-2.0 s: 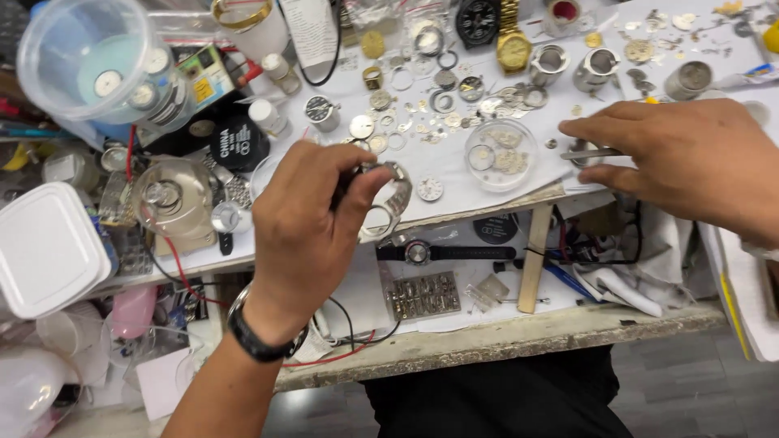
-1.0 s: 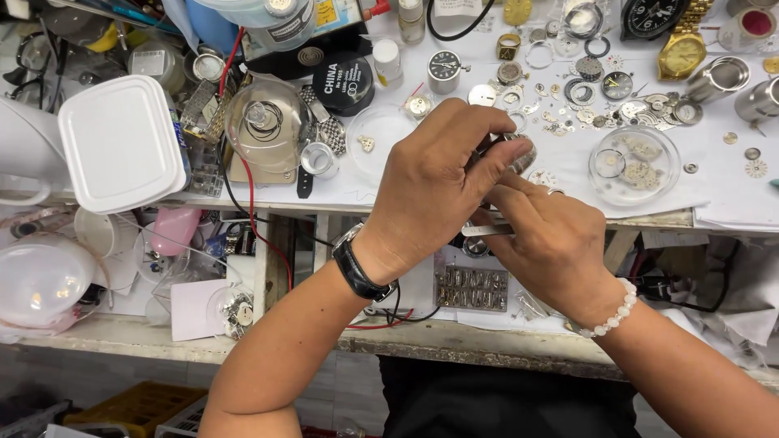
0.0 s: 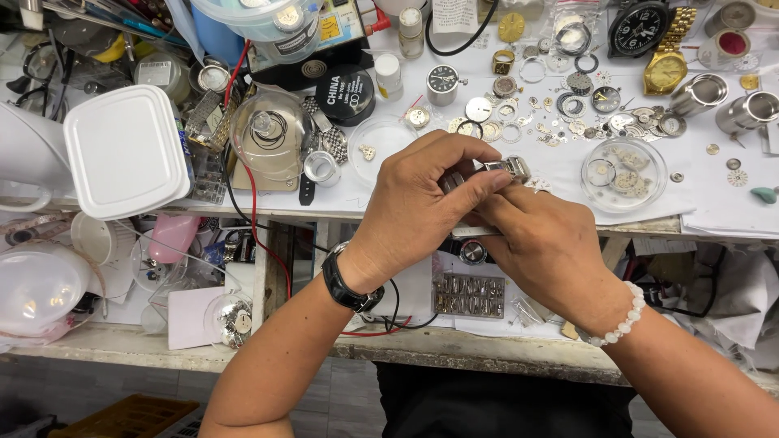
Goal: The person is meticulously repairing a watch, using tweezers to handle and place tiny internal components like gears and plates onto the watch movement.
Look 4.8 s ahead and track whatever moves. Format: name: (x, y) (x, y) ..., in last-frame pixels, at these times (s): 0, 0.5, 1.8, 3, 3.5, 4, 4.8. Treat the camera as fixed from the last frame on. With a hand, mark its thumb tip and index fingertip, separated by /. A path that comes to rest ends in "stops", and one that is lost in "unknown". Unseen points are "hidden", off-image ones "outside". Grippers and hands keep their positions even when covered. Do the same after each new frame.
silver metal-band wristwatch: (492, 174) (463, 194) (486, 290) (489, 291) (492, 292) stops
steel tweezers: (477, 231) (502, 188) (528, 309) (531, 320) stops
left hand: (502, 176)/(497, 162) (453, 197)/(476, 158) (475, 282)/(482, 249) (478, 280)/(498, 257) (480, 280)/(497, 262) (487, 285)/(504, 264) (490, 286)/(508, 263)
right hand: (488, 220)/(478, 196) (484, 202)/(474, 166) (480, 302)/(487, 271) (486, 309)/(506, 273) (493, 311)/(506, 280) (491, 310)/(520, 284) (500, 308)/(515, 280)

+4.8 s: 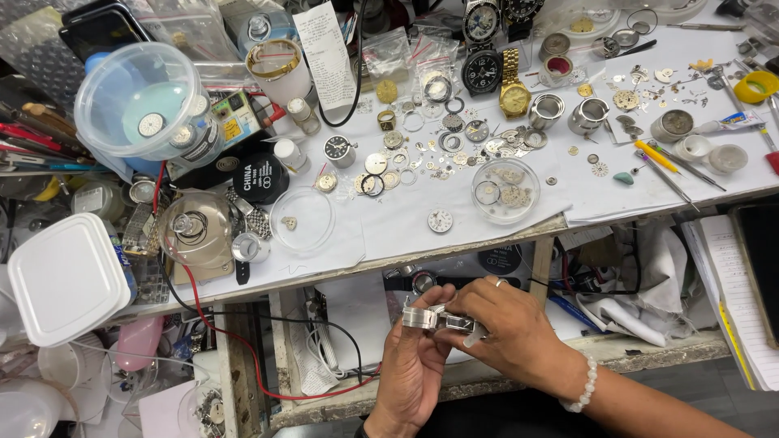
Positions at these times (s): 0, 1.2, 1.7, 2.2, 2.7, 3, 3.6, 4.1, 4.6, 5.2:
silver metal-band wristwatch: (433, 320) (441, 311) (437, 312) (420, 311) (425, 320) (424, 320) (436, 327) (435, 326) (435, 321) (431, 317)
steel tweezers: (473, 337) hidden hidden (462, 316) (462, 328) (453, 321) (458, 339) (461, 336) (465, 332) (462, 328)
left hand: (419, 317)/(440, 290) (428, 302)/(441, 287) (432, 312)/(438, 295) (401, 309)/(409, 293) (413, 318)/(417, 308) (419, 317)/(425, 314) (427, 322)/(432, 321) (429, 321)/(433, 319) (427, 316)/(432, 313) (430, 311)/(429, 308)
right hand: (442, 335)/(446, 306) (443, 328)/(449, 305) (437, 327)/(453, 311) (443, 320)/(443, 308) (436, 333)/(431, 308) (431, 334)/(445, 312) (461, 331)/(450, 316) (456, 337)/(449, 315) (457, 338)/(443, 306) (448, 332)/(437, 308)

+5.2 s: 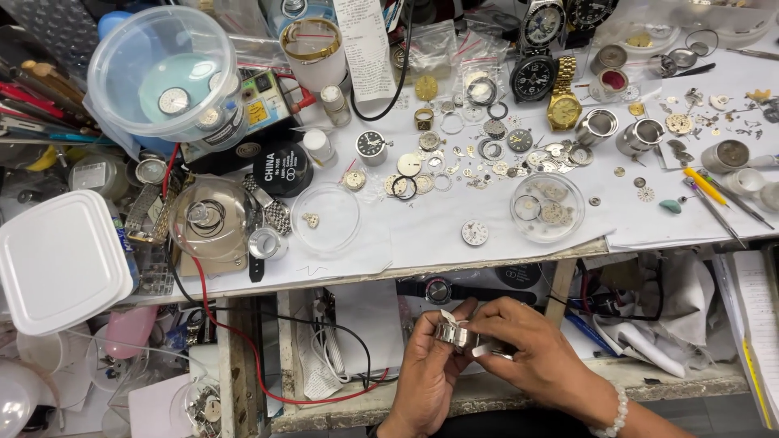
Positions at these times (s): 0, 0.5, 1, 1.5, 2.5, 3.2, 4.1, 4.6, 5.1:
silver metal-band wristwatch: (456, 335) (465, 334) (467, 333) (471, 334) (486, 343) (520, 352) (519, 365) (506, 356) (498, 345)
steel tweezers: (489, 349) (491, 342) (490, 342) (495, 343) hidden (554, 409) (554, 364) (554, 345) (582, 363)
left hand: (457, 329)/(455, 325) (461, 330)/(459, 324) (463, 331)/(461, 323) (460, 333)/(460, 323) (443, 327)/(445, 322) (510, 354)/(505, 332) (507, 354)/(504, 337) (497, 353)/(488, 330) (485, 344)/(477, 325)
right hand: (473, 352)/(464, 326) (473, 350)/(474, 329) (479, 347)/(480, 328) (481, 347)/(490, 332) (531, 344)/(530, 331) (539, 374)/(560, 380) (522, 376)/(515, 324) (529, 351)/(511, 331) (529, 361)/(522, 335)

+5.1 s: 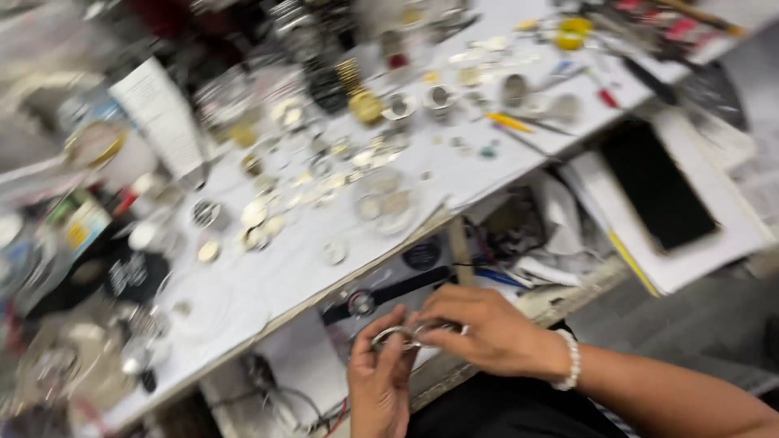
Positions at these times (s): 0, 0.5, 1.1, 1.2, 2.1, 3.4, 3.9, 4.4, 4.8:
silver metal-band wristwatch: (404, 336) (455, 316) (710, 4) (690, 0) (673, 27) hidden hidden hidden hidden
steel tweezers: (473, 322) (494, 334) (763, 12) (739, 10) (739, 34) hidden (565, 194) (543, 223) (491, 279)
left hand: (399, 338)/(391, 322) (464, 328)/(445, 293) (474, 349)/(464, 316) (471, 350)/(460, 317) (447, 372)/(435, 338) (421, 373)/(406, 338) (348, 255)/(290, 227) (361, 237)/(280, 226) (326, 262)/(285, 249)
right hand: (423, 342)/(414, 319) (478, 322)/(467, 310) (730, 21)/outside (711, 17)/(746, 49) (693, 41)/(699, 36) unknown

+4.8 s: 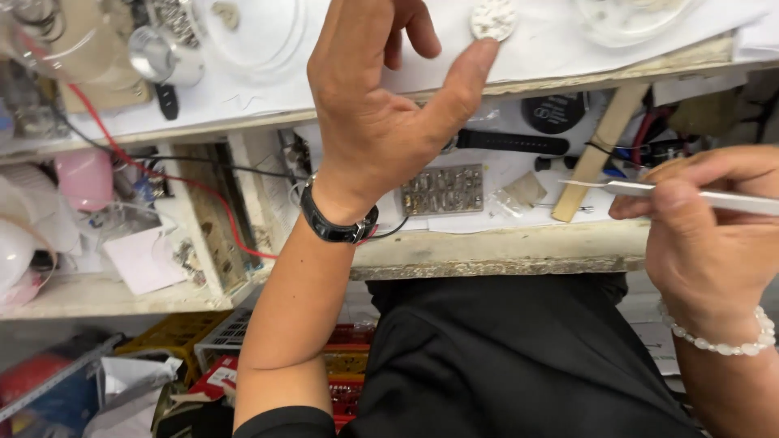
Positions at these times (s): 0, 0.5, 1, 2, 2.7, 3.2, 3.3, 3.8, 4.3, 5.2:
steel tweezers: (688, 196) (713, 177) (666, 174) (624, 137) (617, 93) (616, 73) (605, 70) (577, 64) outside (597, 184)
small clear plastic bag: (516, 196) (521, 198) (534, 180) (525, 159) (504, 118) (517, 106) (515, 107) (514, 95) stops
left hand: (480, 51)/outside (486, 201)/(500, 193) (531, 189)/(525, 186) (526, 154)/(520, 105) (464, 10)/outside (478, 15)/outside (495, 26)/outside (519, 61)/outside (520, 51)/outside (522, 36)/outside
right hand: (666, 182)/(679, 173) (687, 158)/(636, 185) (623, 172)/(599, 166) (555, 151)/(564, 137) (564, 100)/(562, 79) (577, 74)/(580, 60) (570, 68)/(574, 56) (547, 72)/(568, 37) outside/(698, 108) (535, 139)/(566, 101)

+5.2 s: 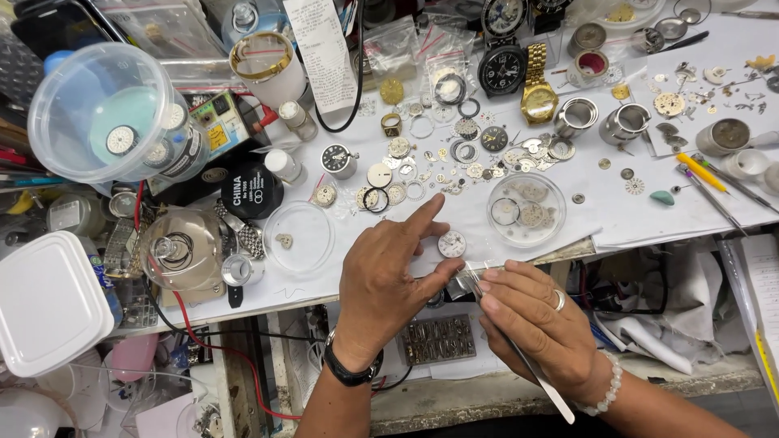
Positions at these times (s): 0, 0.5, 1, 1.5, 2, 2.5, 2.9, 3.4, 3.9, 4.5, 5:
steel tweezers: (521, 347) (516, 340) (522, 337) (516, 329) stops
right hand: (480, 315)/(486, 299) (480, 310)/(479, 290) (484, 306)/(486, 284) (487, 303)/(484, 285) (487, 301)/(484, 285) (488, 302)/(483, 286) (489, 303)/(484, 286) (489, 303)/(484, 285) (486, 298)/(484, 283) (488, 305)/(484, 284) (484, 295)/(482, 283)

